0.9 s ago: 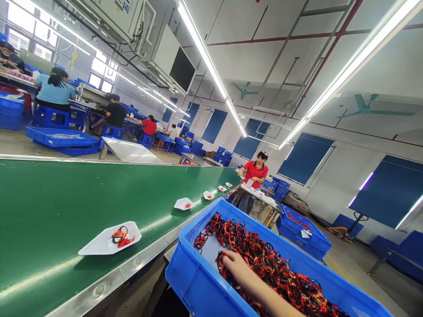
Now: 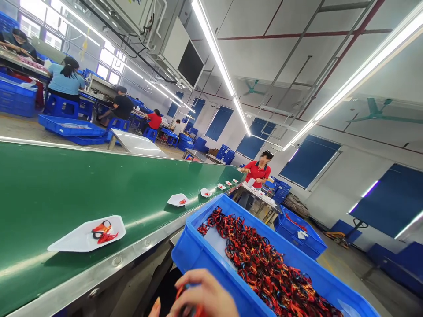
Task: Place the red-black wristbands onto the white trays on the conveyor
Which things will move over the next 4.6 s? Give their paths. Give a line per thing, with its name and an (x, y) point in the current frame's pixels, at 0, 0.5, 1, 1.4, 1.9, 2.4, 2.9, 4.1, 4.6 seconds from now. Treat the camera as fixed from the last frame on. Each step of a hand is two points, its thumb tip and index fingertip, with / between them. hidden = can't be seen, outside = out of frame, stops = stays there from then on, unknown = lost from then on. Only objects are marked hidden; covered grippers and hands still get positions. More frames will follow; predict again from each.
bunch of red-black wristbands: (190, 302) outside outside outside outside outside outside outside outside
red-black wristband: hidden hidden (176, 282) (167, 283) (156, 282) (121, 233) stops
red-black wristband: hidden hidden hidden hidden hidden hidden hidden (152, 225) (120, 240)

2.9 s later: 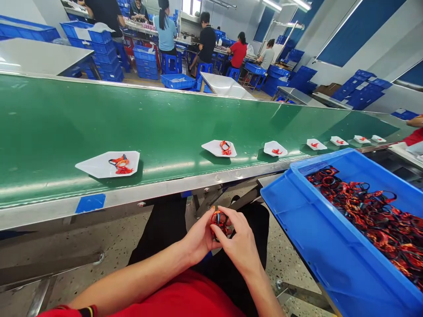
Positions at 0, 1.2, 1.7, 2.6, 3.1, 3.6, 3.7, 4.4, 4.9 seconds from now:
bunch of red-black wristbands: (220, 225) (208, 225) (211, 212) (221, 219) (216, 220) (215, 219) (215, 220) (214, 219) (202, 212)
red-black wristband: hidden (253, 149) (229, 150) stops
left hand: (216, 209)/(227, 216) (211, 215)/(212, 213) (204, 200)/(215, 203) (217, 213)/(220, 209) (214, 212)/(217, 211) (218, 215)/(222, 219) (218, 216)/(222, 220) (220, 220)/(221, 228) (206, 202)/(209, 206)
right hand: (216, 225)/(218, 207) (246, 151)/(249, 146) (229, 215)/(233, 200) (222, 226)/(222, 211) (227, 223)/(226, 217) (233, 220)/(223, 223) (229, 222)/(222, 224) (228, 224)/(223, 222) (243, 164)/(244, 165)

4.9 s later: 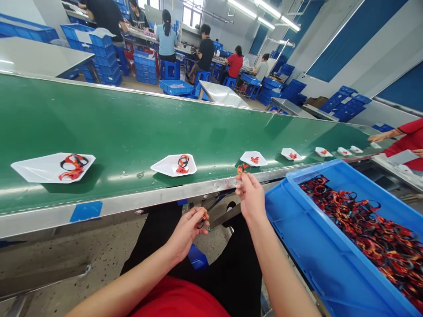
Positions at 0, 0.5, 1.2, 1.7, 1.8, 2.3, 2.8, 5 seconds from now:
red-black wristband: (243, 169) (223, 159) stops
red-black wristband: hidden (194, 218) (232, 221) (231, 220) (231, 220) (243, 175) (255, 155) (255, 155)
left hand: (205, 210)/(208, 214) (193, 202)/(210, 206) (197, 205)/(217, 208) (198, 206)/(217, 210) (198, 207)/(217, 211) (201, 214)/(212, 219) (203, 221)/(208, 226) unknown
right hand: (242, 173)/(243, 174) (212, 214)/(213, 200) (240, 219)/(232, 209) (237, 220)/(231, 213) (237, 219)/(230, 214) (247, 175)/(245, 172) (246, 160)/(254, 154) (231, 250)/(234, 237)

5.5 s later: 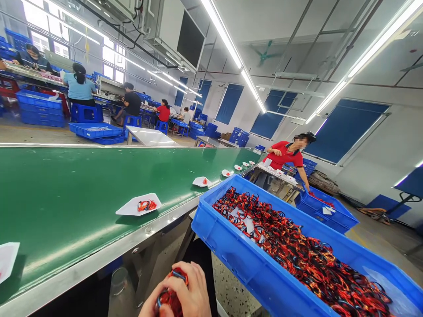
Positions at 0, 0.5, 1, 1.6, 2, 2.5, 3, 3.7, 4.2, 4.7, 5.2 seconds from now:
bunch of red-black wristbands: (172, 295) (176, 296) (170, 298) (167, 297) (167, 293) (166, 295) (154, 285) (149, 291) (156, 282) (162, 281) (156, 292)
red-black wristband: hidden hidden (198, 251) (194, 252) (192, 254) (184, 260) (167, 214) outside stops
right hand: (166, 299)/(163, 286) (187, 273)/(183, 256) (205, 247)/(195, 242) (201, 251)/(192, 244) (198, 252)/(188, 245) (184, 270)/(196, 241) (164, 219)/(171, 202) (165, 270)/(159, 272) (169, 264)/(162, 262) (174, 268)/(168, 258) (186, 255)/(185, 252)

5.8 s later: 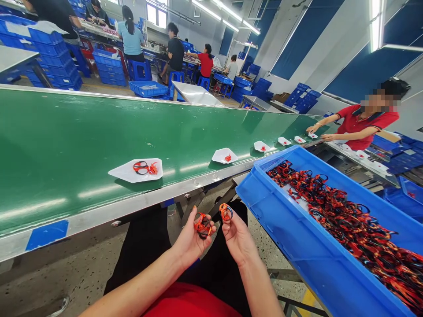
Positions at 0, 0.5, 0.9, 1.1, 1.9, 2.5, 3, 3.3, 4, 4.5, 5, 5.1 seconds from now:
red-black wristband: (226, 213) (231, 213) (227, 213) (218, 202) (152, 171) stops
red-black wristband: hidden hidden hidden hidden hidden hidden (191, 210) (215, 157) (200, 159) stops
red-black wristband: hidden hidden hidden hidden hidden hidden hidden hidden (204, 221) (215, 215) (211, 213) (211, 213)
left hand: (199, 209)/(210, 217) (198, 209)/(209, 217) (197, 209)/(209, 217) (196, 208)/(208, 218) (197, 207)/(211, 217) (196, 209)/(207, 219) (193, 206)/(208, 216) (187, 204)/(204, 210) (186, 204)/(207, 203) stops
right hand: (229, 211)/(228, 207) (227, 213)/(226, 208) (223, 215)/(224, 209) (219, 201)/(216, 199) (201, 230)/(201, 207) (200, 229)/(207, 201) (205, 213)/(212, 190) (216, 159)/(222, 149) (208, 225)/(207, 210) (225, 215)/(216, 210) (220, 216)/(215, 209) (220, 216)/(214, 209)

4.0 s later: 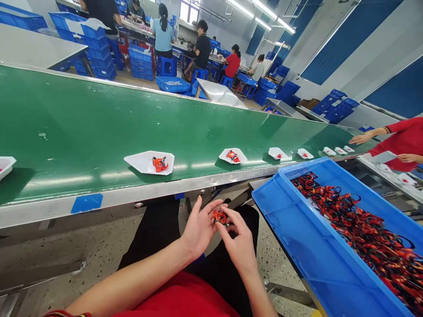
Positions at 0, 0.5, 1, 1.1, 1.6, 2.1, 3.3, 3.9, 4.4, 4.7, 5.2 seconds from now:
red-black wristband: (221, 217) (232, 214) (228, 211) (228, 211) (237, 181) (255, 151) (231, 144) stops
bunch of red-black wristbands: hidden hidden hidden hidden hidden hidden (315, 210) (406, 229) (216, 239) (218, 240) (229, 237)
left hand: (202, 197)/(222, 201) (203, 198)/(222, 202) (204, 198)/(221, 203) (204, 198)/(221, 203) (202, 199)/(218, 205) (204, 201)/(215, 205) (228, 227)/(227, 227) (237, 218)/(252, 233) (221, 217)/(227, 216) (220, 219)/(224, 216) (229, 222)/(232, 227)
right hand: (222, 222)/(222, 208) (240, 215)/(231, 209) (235, 216)/(230, 208) (234, 216)/(229, 208) (243, 182)/(237, 179) (251, 147)/(255, 145) (301, 211)/(301, 207) (377, 192)/(359, 180) (204, 246)/(214, 225) (211, 250)/(216, 227) (220, 240)/(225, 222)

